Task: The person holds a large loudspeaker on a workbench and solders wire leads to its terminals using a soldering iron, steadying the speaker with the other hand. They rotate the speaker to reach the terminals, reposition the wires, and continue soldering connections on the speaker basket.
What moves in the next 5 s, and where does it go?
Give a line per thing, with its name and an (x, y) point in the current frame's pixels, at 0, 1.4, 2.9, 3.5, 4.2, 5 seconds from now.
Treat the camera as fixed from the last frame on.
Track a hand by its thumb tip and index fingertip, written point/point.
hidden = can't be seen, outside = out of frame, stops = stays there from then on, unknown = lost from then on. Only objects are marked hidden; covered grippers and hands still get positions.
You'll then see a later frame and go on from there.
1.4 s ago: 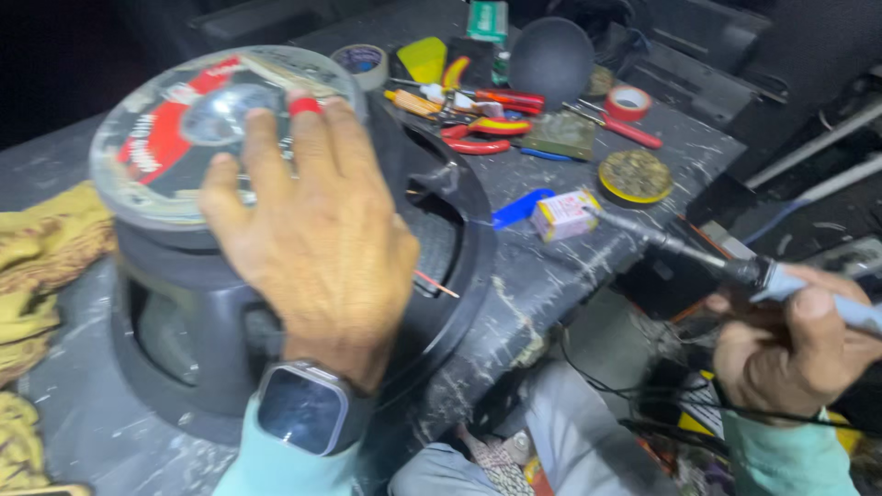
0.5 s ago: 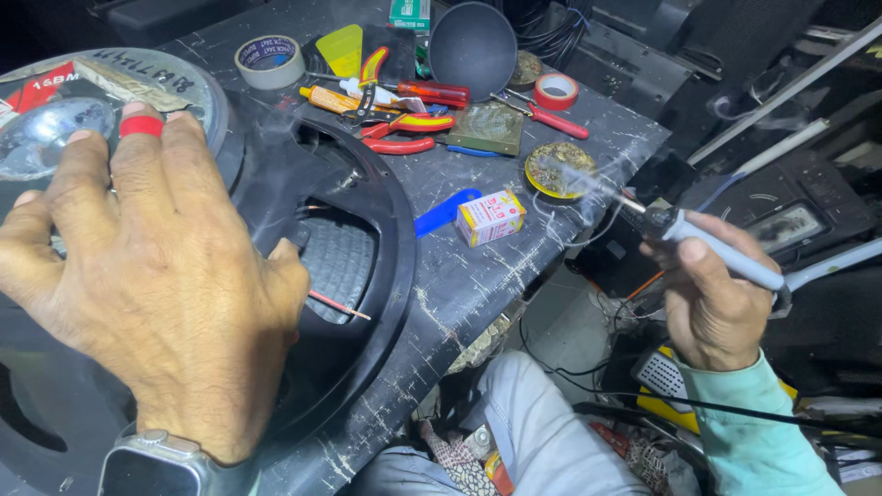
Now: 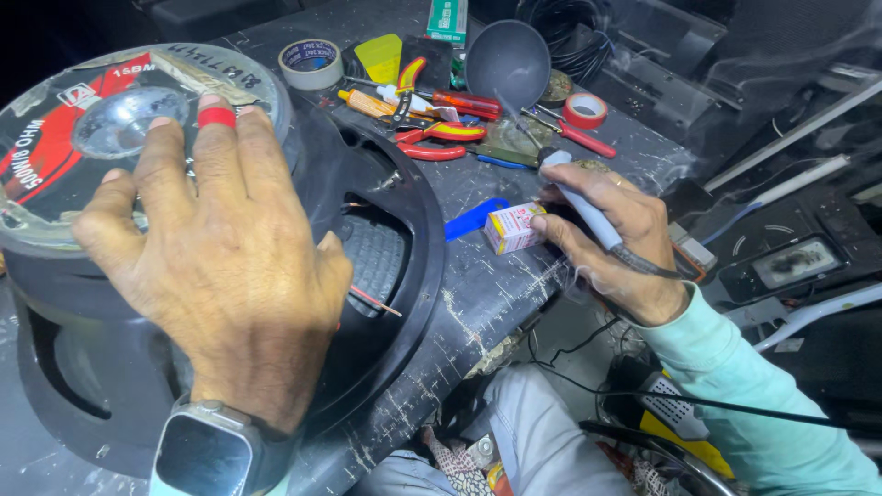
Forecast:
soldering iron with grey handle: (554, 163) (516, 13) (517, 183) (495, 184) (676, 182) (698, 257)
small white and yellow solder wire box: (515, 229) (492, 103) (471, 200) (469, 205) (485, 194) (485, 194)
left hand: (317, 234)/(243, 117) (281, 210)/(239, 119) (310, 237)/(241, 120) (309, 236)/(239, 118) (312, 239)/(236, 117) (300, 249)/(233, 149)
right hand: (542, 228)/(554, 170) (530, 89)/(520, 37) (520, 259)/(520, 187) (500, 224)/(495, 182) (700, 246)/(711, 197) (736, 247)/(724, 257)

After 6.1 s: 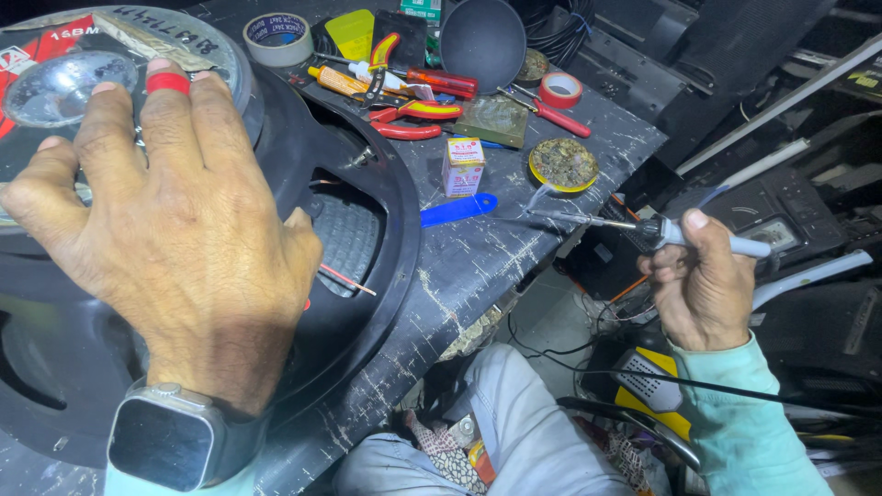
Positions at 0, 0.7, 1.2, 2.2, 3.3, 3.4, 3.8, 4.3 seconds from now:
soldering iron with grey handle: (663, 231) (660, 234) (651, 237) (632, 230) (630, 230) (626, 232) (626, 227) (559, 208)
left hand: (266, 215)/(194, 114) (272, 220)/(189, 110) (275, 217)/(192, 111) (272, 219)/(188, 96) (267, 214)/(190, 100) (269, 218)/(190, 103) (244, 186)/(191, 87) (257, 184)/(196, 66)
right hand: (696, 217)/(688, 232) (693, 218)/(684, 234) (684, 220)/(676, 236) (662, 213)/(656, 220) (659, 215)/(655, 223) (654, 217)/(646, 224) (661, 209)/(645, 226) (609, 190)/(579, 199)

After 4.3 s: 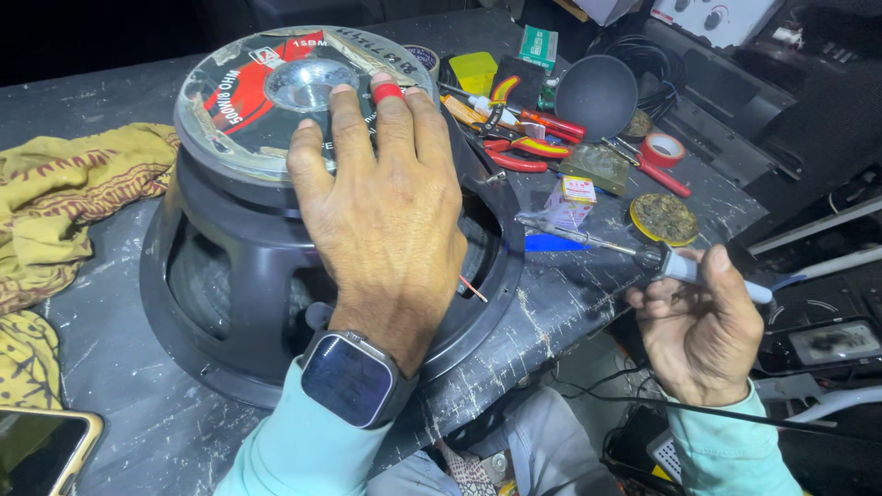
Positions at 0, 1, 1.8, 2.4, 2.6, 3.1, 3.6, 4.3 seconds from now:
soldering iron with grey handle: (667, 262) (637, 316) (562, 301) stops
right hand: (726, 253)/(690, 256) (637, 344)/(662, 322) (569, 333)/(563, 318) (565, 332)/(562, 314) (564, 331)/(564, 312) (565, 329)/(566, 308) stops

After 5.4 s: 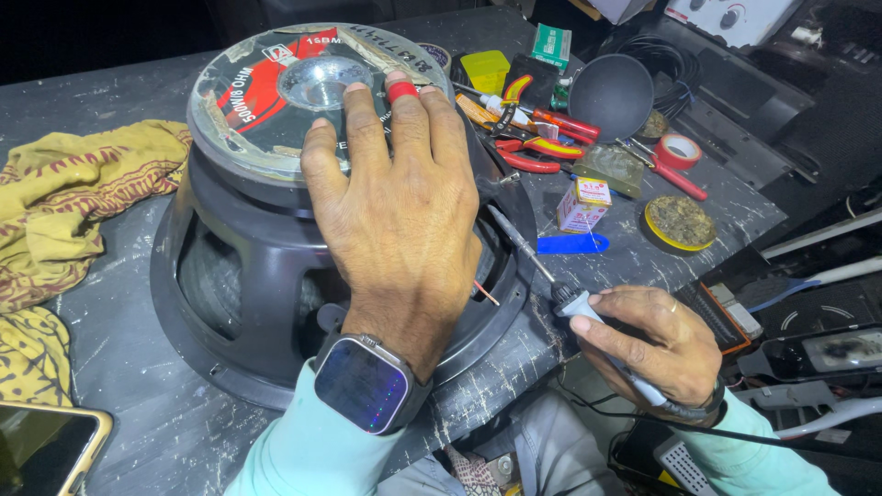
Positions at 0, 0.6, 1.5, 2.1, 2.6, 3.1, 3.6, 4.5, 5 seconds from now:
soldering iron with grey handle: (575, 303) (576, 303) (575, 305) (568, 309) (571, 305) (572, 304) (573, 303) (692, 306) (703, 176)
right hand: (577, 340)/(578, 318) (580, 338)/(579, 316) (576, 339)/(579, 317) (578, 347)/(567, 324) (579, 336)/(571, 324) (584, 337)/(573, 324) (585, 341)/(577, 322) (663, 336)/(703, 324) (659, 215)/(692, 191)

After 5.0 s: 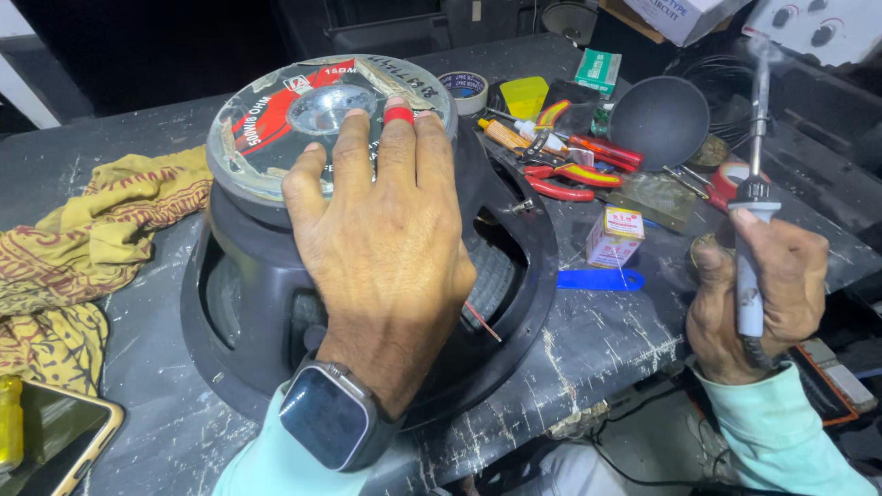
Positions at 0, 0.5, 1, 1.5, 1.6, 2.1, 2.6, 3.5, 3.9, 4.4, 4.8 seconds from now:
soldering iron with grey handle: (754, 207) (715, 220) (714, 223) (716, 228) (716, 228) (705, 225) (694, 217) (686, 215) stops
left hand: (428, 209)/(418, 111) (424, 203)/(419, 112) (427, 187)/(421, 108) (432, 175)/(420, 112) (433, 175)/(421, 113) (430, 177)/(421, 116) (439, 164)/(413, 115) (445, 187)/(420, 113) (446, 186)/(419, 111) (444, 200)/(422, 106) (440, 231)/(425, 109)
right hand: (700, 250)/(741, 223) (675, 263)/(702, 237) (675, 266)/(698, 242) (679, 270)/(702, 246) (679, 270)/(701, 247) (668, 264)/(690, 244) (661, 259)/(680, 235) (655, 251)/(675, 231) (653, 251)/(671, 232) stops

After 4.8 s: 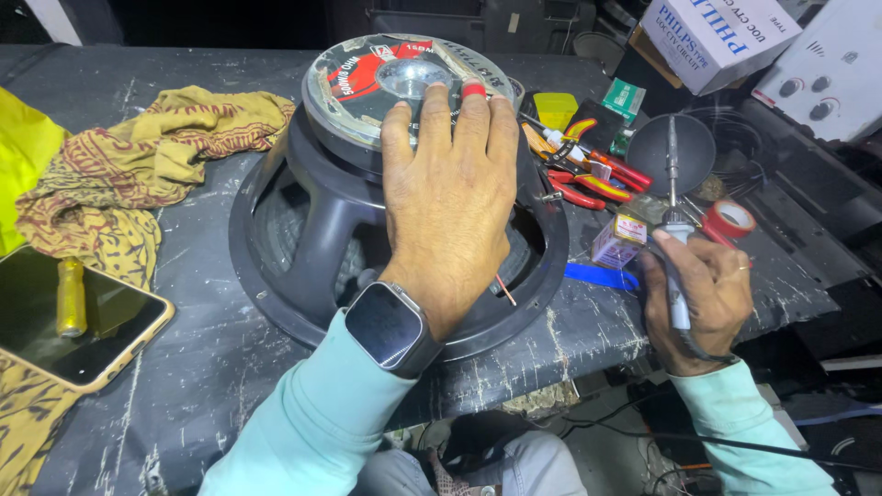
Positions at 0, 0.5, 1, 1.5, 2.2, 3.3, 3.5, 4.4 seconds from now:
soldering iron with grey handle: (675, 229) (677, 232) (696, 234) (693, 237) (684, 235) (679, 235) (723, 248) (739, 350)
left hand: (480, 201)/(495, 96) (507, 248)/(519, 110) (513, 256)/(514, 209) (611, 323)/(559, 263) (628, 247)/(528, 194) (674, 299)/(566, 233) (650, 348)/(636, 304) (485, 292)/(421, 262)
right hand: (646, 259)/(661, 241) (645, 262)/(663, 238) (666, 266)/(687, 239) (669, 270)/(684, 241) (661, 268)/(673, 242) (657, 266)/(673, 246) (697, 273)/(724, 256) (726, 364)/(717, 359)

